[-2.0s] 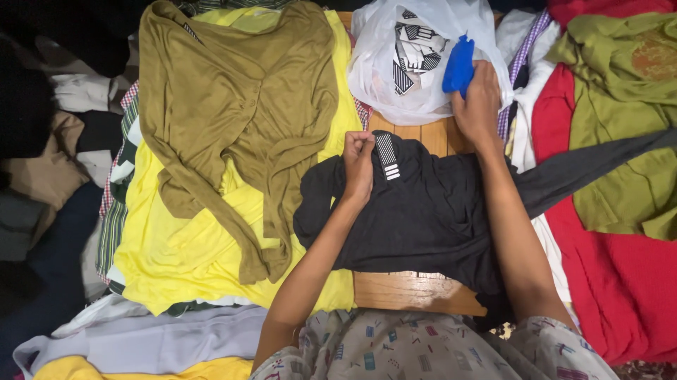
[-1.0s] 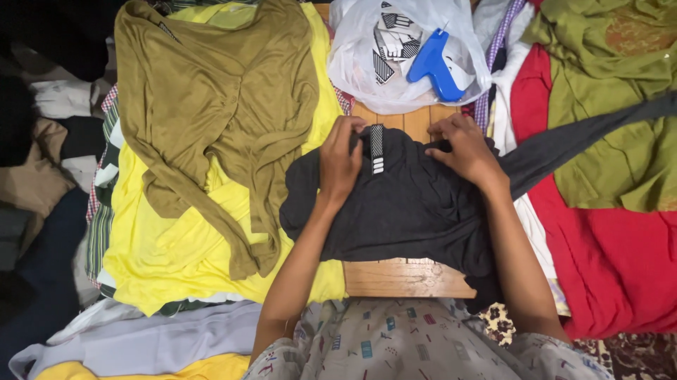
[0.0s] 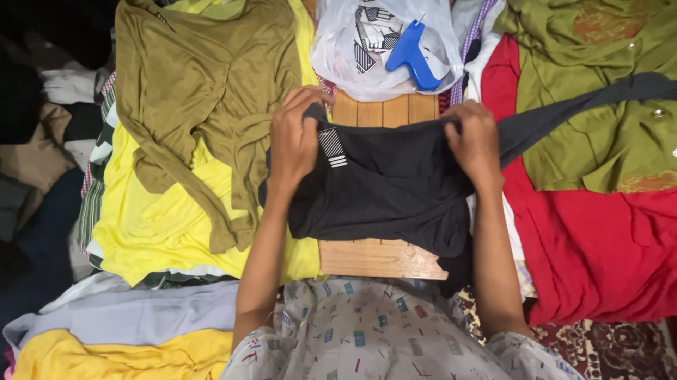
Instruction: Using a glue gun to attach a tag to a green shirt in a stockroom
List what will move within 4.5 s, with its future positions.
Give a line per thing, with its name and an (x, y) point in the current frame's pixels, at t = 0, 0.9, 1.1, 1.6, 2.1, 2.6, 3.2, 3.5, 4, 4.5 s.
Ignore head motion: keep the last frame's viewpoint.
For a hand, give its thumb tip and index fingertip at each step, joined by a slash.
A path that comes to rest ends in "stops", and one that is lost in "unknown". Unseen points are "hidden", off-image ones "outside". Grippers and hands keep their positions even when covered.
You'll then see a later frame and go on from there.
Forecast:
black long-sleeved shirt: (381, 182) (396, 184) (398, 183) (395, 189) (356, 193) (236, 223) (208, 220) (167, 197) (139, 137) (196, 81)
left hand: (312, 111)/(328, 117) (319, 184)/(326, 147) (321, 182)/(332, 154) (355, 191)/(349, 131) (310, 174)/(298, 148) (193, 204)/(181, 181) (130, 224)/(132, 199) (62, 193)/(56, 167) outside outside
right hand: (447, 124)/(444, 118) (485, 157)/(490, 142) (479, 152)/(486, 149) (452, 179)/(455, 158) (398, 198)/(395, 167) (303, 207)/(299, 185) (266, 198)/(275, 176) (270, 140)/(268, 137) (313, 47)/(308, 47) outside

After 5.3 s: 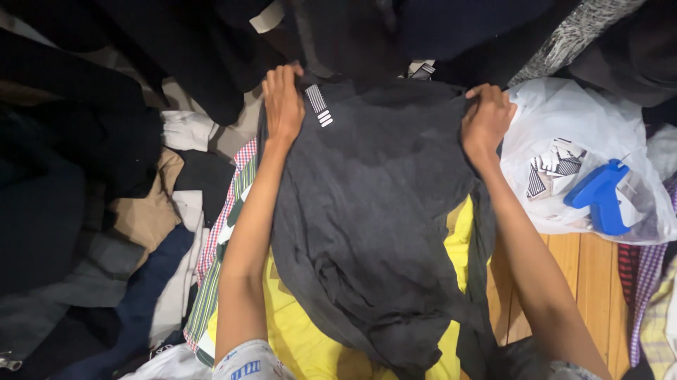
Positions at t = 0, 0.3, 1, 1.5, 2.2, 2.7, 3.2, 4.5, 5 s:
black long-sleeved shirt: (376, 195) (370, 199) (366, 214) (363, 222) (360, 247) (362, 252) (366, 232) (348, 264) (341, 251)
left hand: (293, 93)/(300, 78) (294, 86)/(301, 64) (291, 246)/(276, 228) (319, 313)/(283, 291) (330, 329)/(333, 323) (264, 320)/(240, 287) (299, 276)/(289, 278) (246, 313)/(239, 299) (243, 310)/(238, 280)
right hand: (480, 109)/(469, 97) (474, 99)/(477, 86) (436, 240)/(433, 229) (441, 294)/(444, 284) (398, 342)/(409, 336) (487, 304)/(442, 287) (418, 320)/(419, 291) (418, 340)/(445, 313) (452, 324)/(441, 312)

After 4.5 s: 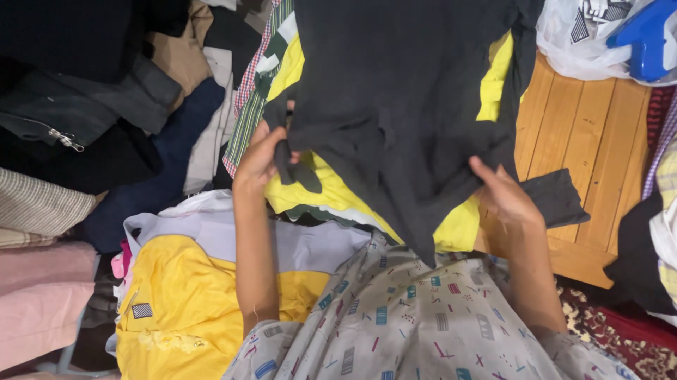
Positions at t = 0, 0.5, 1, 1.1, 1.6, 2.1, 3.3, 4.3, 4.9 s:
black long-sleeved shirt: (397, 79) (385, 85) (383, 94) (385, 96) (389, 99) (396, 92) (400, 92) (407, 81) (401, 85)
left hand: (293, 129)/(286, 121) (288, 136)/(283, 108) (275, 133)/(272, 114) (280, 131)/(280, 122) (279, 127)/(274, 112) (332, 165)/(320, 143) (323, 10)/outside (327, 20)/outside (296, 80)/(305, 58)
right hand: (461, 146)/(480, 152) (483, 168)/(472, 165) (483, 203)/(487, 175) (470, 187)/(463, 180) (464, 201)/(509, 211) (472, 136)/(486, 162) (480, 22)/outside (476, 75)/(489, 46) (490, 143)/(520, 106)

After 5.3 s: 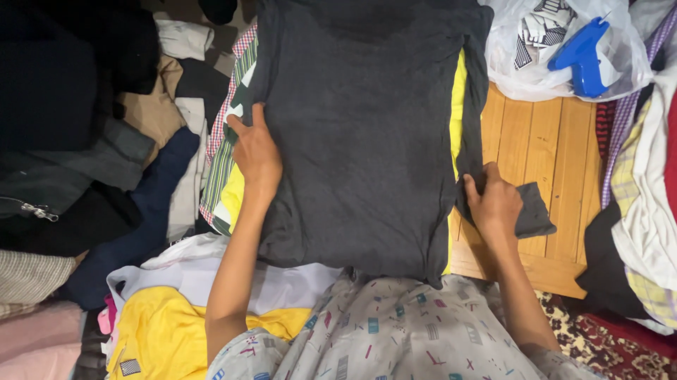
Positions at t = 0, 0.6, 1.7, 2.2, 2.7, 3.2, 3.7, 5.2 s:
black long-sleeved shirt: (360, 121) (352, 121) (351, 120) (348, 122) (348, 124) (344, 115) stops
left hand: (257, 133)/(261, 104) (416, 165)/(416, 145) (493, 70)/(494, 45) (430, 105)/(432, 85) (432, 160)/(444, 138) (437, 152)/(434, 119) (439, 151)/(435, 115) outside
right hand: (464, 178)/(481, 177) (462, 184)/(463, 164) (418, 248)/(418, 234) (432, 203)/(439, 194) (409, 258)/(395, 233) (442, 193)/(445, 179) (480, 192)/(474, 179) outside

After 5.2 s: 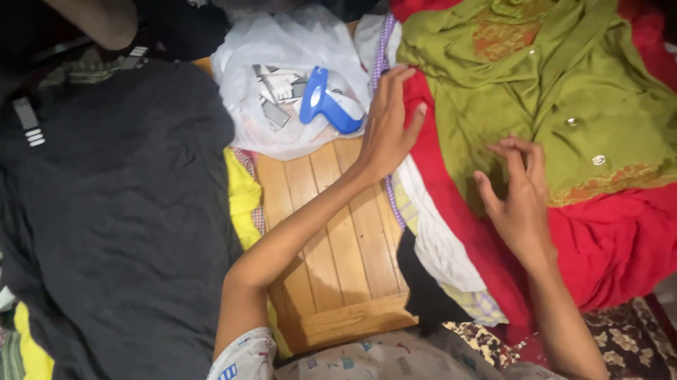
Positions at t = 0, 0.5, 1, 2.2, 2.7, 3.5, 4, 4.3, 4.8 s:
green shirt with lace trim: (534, 100) (525, 99) (527, 98) (422, 162) (351, 202) (341, 217) stops
left hand: (421, 102)/(414, 72) (430, 68)/(395, 24) (435, 73)/(421, 37) (346, 181)/(324, 151) (264, 211)/(251, 190) (273, 204)/(259, 190) (245, 208)/(248, 203) (237, 212)/(226, 201) (270, 214)/(273, 204)
right hand: (480, 173)/(490, 148) (522, 145)/(582, 103) (552, 140)/(563, 131) (442, 222)/(435, 200) (337, 266)/(329, 246) (272, 197)/(256, 189) (286, 183)/(278, 181) (295, 173)/(293, 172) (311, 164)/(306, 165)

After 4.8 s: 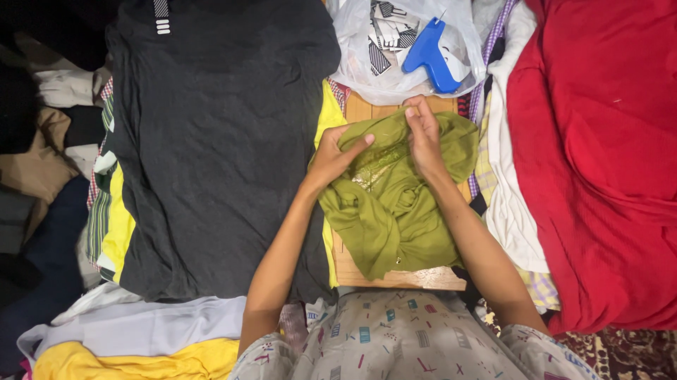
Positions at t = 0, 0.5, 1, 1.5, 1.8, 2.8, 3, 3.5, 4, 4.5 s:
left hand: (375, 138)/(378, 132) (373, 129)/(373, 129) (372, 125)/(374, 128) (369, 123)/(372, 123) (366, 123)/(370, 121) (360, 123)/(365, 114) (356, 119)/(359, 109) (349, 114)/(352, 109) stops
right hand: (414, 109)/(408, 109) (403, 111)/(400, 106) (384, 122)/(387, 120) (375, 132)/(381, 124) (376, 128)/(380, 124) (410, 103)/(411, 101) (407, 91)/(407, 90) (398, 57)/(400, 54) (379, 62)/(396, 58) (389, 50)/(391, 46)

